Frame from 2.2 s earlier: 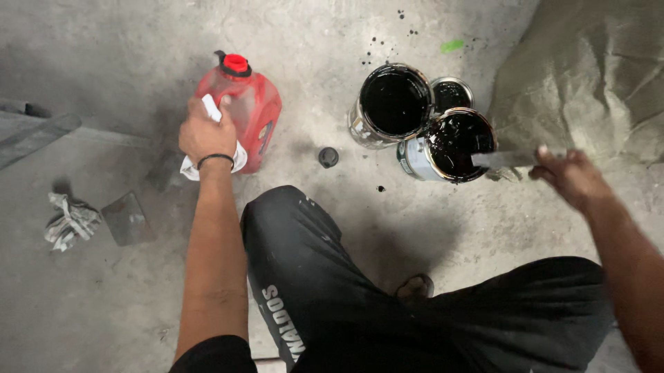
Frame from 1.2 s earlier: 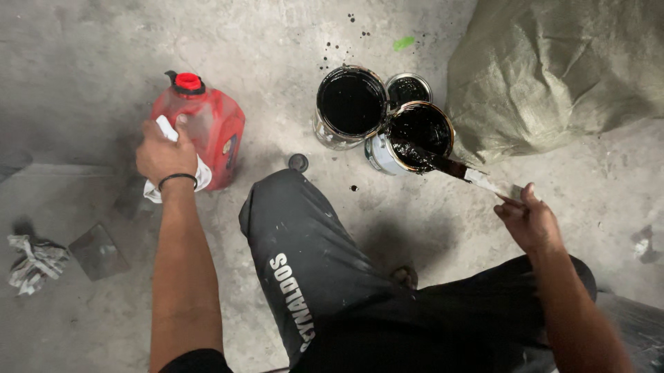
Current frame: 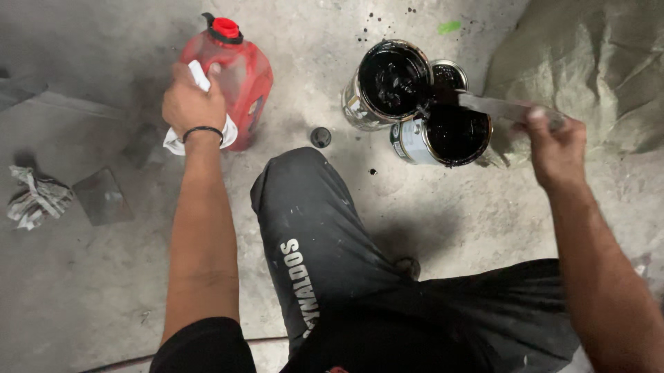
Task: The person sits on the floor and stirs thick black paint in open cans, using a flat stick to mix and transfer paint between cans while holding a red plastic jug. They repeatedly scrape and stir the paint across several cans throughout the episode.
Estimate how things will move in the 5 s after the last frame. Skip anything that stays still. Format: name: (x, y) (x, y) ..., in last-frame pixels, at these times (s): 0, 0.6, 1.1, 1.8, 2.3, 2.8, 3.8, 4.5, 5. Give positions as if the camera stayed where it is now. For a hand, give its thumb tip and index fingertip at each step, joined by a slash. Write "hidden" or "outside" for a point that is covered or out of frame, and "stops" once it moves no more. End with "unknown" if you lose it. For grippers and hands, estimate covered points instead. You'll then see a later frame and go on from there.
flat paint stirring stick: (488, 106) (473, 141) (529, 173) (511, 155) (513, 146) (550, 154) (532, 161) (507, 121) (464, 102)
left hand: (215, 69)/(190, 76) (220, 65)/(193, 74) (223, 62)/(196, 73) (218, 64)/(191, 74) (219, 64)/(192, 72) (220, 64)/(193, 73) (214, 64)/(188, 71) (214, 57)/(189, 63) (212, 48)/(181, 40)
right hand: (532, 110)/(525, 116) (543, 188)/(513, 169) (592, 223)/(567, 197) (567, 197)/(558, 173) (587, 183)/(579, 168) (589, 174)/(585, 159) (589, 187)/(587, 183) (548, 146)/(546, 131) (470, 96)/(474, 104)

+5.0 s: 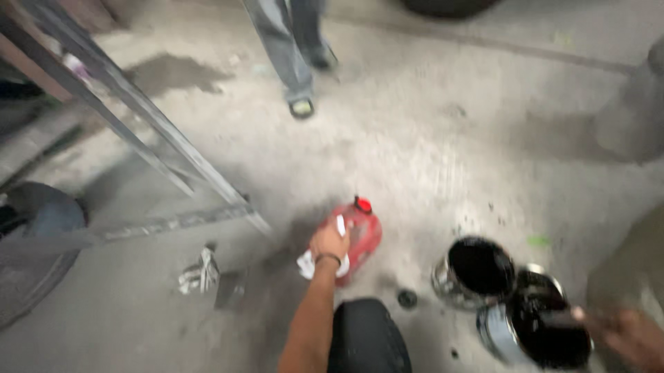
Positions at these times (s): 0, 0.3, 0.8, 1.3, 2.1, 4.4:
flat paint stirring stick: (565, 319) (562, 314) (557, 306) (550, 295) (598, 283) hidden
left hand: (351, 223)/(334, 214) (353, 217)/(340, 206) (360, 210)/(344, 208) (358, 219)/(339, 221) (358, 220)/(339, 222) (355, 211)/(339, 210)

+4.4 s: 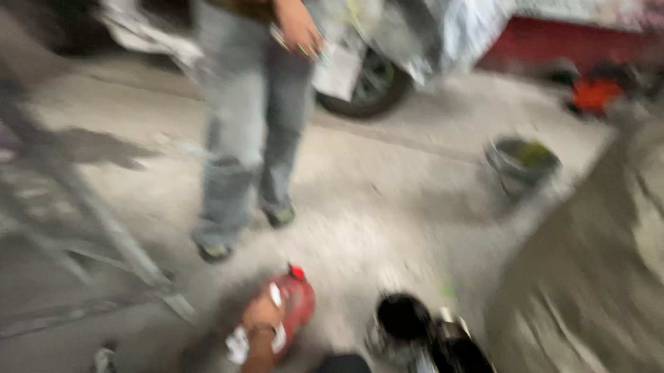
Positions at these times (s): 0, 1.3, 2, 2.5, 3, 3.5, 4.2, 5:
flat paint stirring stick: hidden outside (457, 369) outside outside (457, 353) outside outside
left hand: (287, 288)/(271, 288) (284, 305)/(265, 307) (286, 303)/(267, 303) (287, 302)/(267, 304) stops
right hand: (525, 335)/(510, 345) outside outside outside outside (464, 347)/(469, 351) outside outside

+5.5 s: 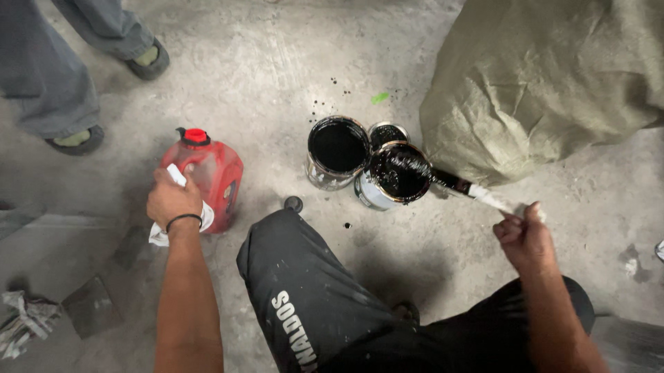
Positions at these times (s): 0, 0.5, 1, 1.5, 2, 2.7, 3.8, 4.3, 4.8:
flat paint stirring stick: (467, 188) (456, 189) (394, 141) (392, 169) (435, 184) (361, 145) (349, 153) (333, 140) (344, 145)
right hand: (539, 198)/(522, 207) (529, 197)/(508, 203) (416, 142)/(410, 142) (445, 192)/(417, 183) (486, 208)/(455, 191) (370, 145)/(368, 140) (348, 151)/(346, 147) (332, 139)/(334, 138) (349, 144)/(347, 139)

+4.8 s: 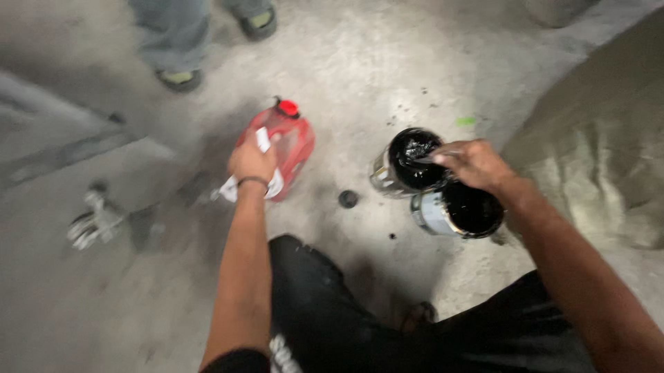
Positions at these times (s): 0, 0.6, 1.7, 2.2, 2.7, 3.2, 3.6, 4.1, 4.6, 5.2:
flat paint stirring stick: (431, 159) (426, 154) (415, 158) (413, 152) (403, 150) (402, 151) (401, 152) (403, 149) (405, 146) (413, 153)
red plastic jug: (278, 150) (293, 155) (304, 161) (298, 164) (300, 165) (295, 164) (297, 158) (296, 149) (297, 157) (299, 158)
left hand: (280, 136)/(257, 131) (297, 149)/(272, 135) (295, 155)/(274, 153) (293, 155)/(273, 156) (293, 155)/(272, 154) (290, 151)/(268, 149) (291, 147)/(270, 137) (288, 149)/(267, 131) (289, 152)/(267, 148) (295, 156)/(271, 151)
right hand: (437, 159)/(434, 153) (432, 155)/(431, 150) (419, 149)/(418, 150) (416, 153)/(416, 151) (405, 145)/(417, 153) (423, 134)/(430, 140) (400, 151)/(403, 153) (403, 137)/(404, 129) (409, 135)/(418, 150) (438, 153)/(440, 164)

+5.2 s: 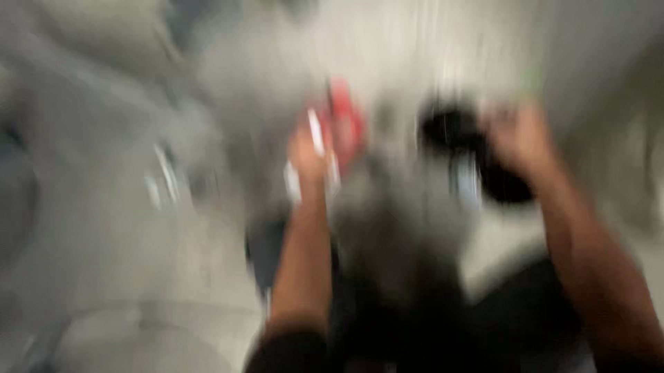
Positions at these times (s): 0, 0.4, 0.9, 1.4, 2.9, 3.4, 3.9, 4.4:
flat paint stirring stick: (459, 126) (464, 132) (476, 118) (476, 133) (488, 105) (466, 140) (474, 106) (464, 113)
left hand: (330, 130)/(307, 125) (326, 128)/(304, 126) (332, 131)/(312, 131) (335, 130)/(316, 132) (340, 128)/(321, 129) (340, 128)/(321, 129) (339, 125)/(316, 117) (339, 119)/(318, 117)
right hand: (490, 126)/(494, 139) (466, 130)/(470, 125) (481, 119)/(481, 113) (481, 130)/(481, 125) (491, 84)/(498, 88) (467, 135)/(465, 133) (471, 102)/(467, 99) (472, 116)/(469, 109)

